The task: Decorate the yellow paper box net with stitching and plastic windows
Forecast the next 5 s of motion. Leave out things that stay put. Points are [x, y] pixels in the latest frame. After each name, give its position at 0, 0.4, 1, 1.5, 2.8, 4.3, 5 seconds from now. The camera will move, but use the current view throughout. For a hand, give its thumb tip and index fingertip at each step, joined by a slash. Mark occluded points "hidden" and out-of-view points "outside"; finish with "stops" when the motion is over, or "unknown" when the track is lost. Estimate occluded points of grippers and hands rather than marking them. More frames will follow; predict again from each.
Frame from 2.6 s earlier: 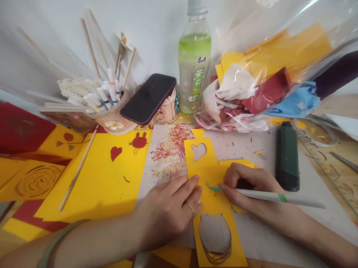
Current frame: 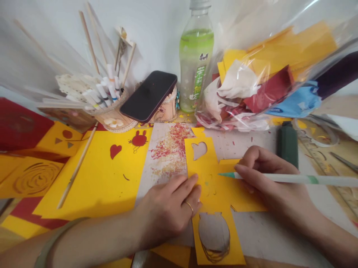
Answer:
white marker with green tip: [291, 179] [279, 198] [256, 205] [255, 203] [255, 205] [256, 195] [258, 199]
left hand: [199, 202]/[199, 188] [200, 209]/[198, 199] [199, 208]/[193, 202] stops
right hand: [232, 164]/[249, 175] [223, 180]/[239, 190] [210, 193]/[223, 203] [213, 190]/[224, 202] [209, 193]/[221, 203] [212, 184]/[221, 191] [213, 184]/[225, 193]

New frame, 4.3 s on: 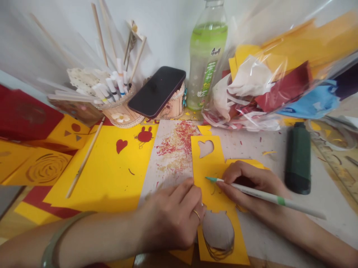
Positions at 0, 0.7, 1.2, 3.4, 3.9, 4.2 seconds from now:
small white marker cap: hidden hidden hidden [195, 203] outside outside
left hand: [204, 207]/[199, 200] [204, 207]/[200, 200] [204, 207]/[200, 200] [197, 214]/[201, 199] outside outside

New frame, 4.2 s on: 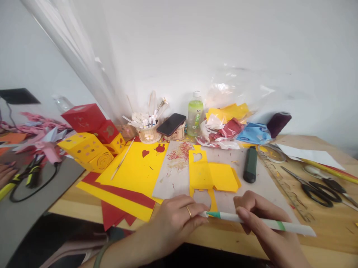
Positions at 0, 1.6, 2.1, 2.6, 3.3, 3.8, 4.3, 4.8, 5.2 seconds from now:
yellow paper box net with cutouts: [208, 177] [208, 177] [208, 177] [208, 177] [209, 166] [209, 148] stops
white marker with green tip: [260, 222] [144, 108] hidden hidden hidden hidden hidden hidden hidden
left hand: [206, 221]/[210, 210] [145, 121]/[144, 120] [150, 125]/[148, 126] [154, 126]/[151, 130] [194, 159]/[194, 153] [206, 150]/[208, 139] [204, 152]/[208, 142] stops

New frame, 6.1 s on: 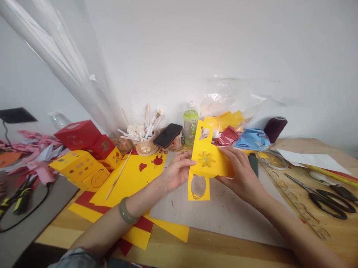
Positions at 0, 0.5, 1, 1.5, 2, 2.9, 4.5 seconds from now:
yellow paper box net with cutouts: [209, 159] [208, 160] [206, 158] [202, 149] [220, 161] [209, 162] [211, 167]
left hand: [197, 164]/[198, 154] [196, 164]/[198, 156] [196, 161]/[196, 156] [192, 166]/[194, 153] [195, 163]/[202, 159] [187, 151]/[200, 156] [206, 175]/[197, 149]
right hand: [215, 172]/[219, 149] [215, 172]/[218, 150] [210, 175]/[217, 149] [224, 160]/[222, 147] [238, 151]/[236, 159] [249, 153]/[244, 164] [214, 185]/[223, 145]

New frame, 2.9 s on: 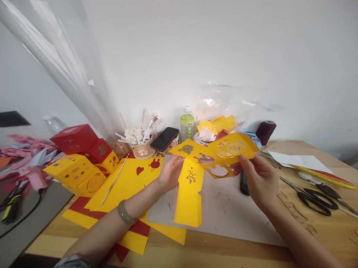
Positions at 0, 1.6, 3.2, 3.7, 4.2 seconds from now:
yellow paper box net with cutouts: [204, 164] [207, 169] [222, 193] [223, 190] [213, 176]
left hand: [183, 154]/[196, 159] [201, 177]/[193, 152] [215, 209]/[205, 168] [215, 208]/[201, 165] [205, 188]/[194, 158]
right hand: [240, 155]/[237, 165] [209, 186]/[217, 148] unknown

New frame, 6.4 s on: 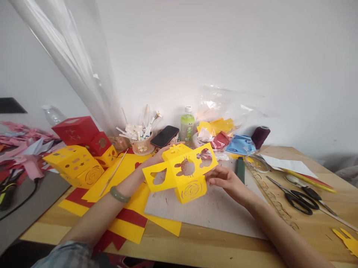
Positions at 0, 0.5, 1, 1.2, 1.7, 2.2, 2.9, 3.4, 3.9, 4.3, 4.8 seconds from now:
yellow paper box net with cutouts: [183, 170] [202, 162] [207, 162] [208, 163] [209, 155] [233, 159] [204, 175] [199, 170] [204, 151] [206, 157] [203, 162]
right hand: [208, 181]/[203, 175] [224, 169]/[219, 162] [234, 164]/[228, 157] [236, 161]/[231, 157] [244, 156]/[240, 153] unknown

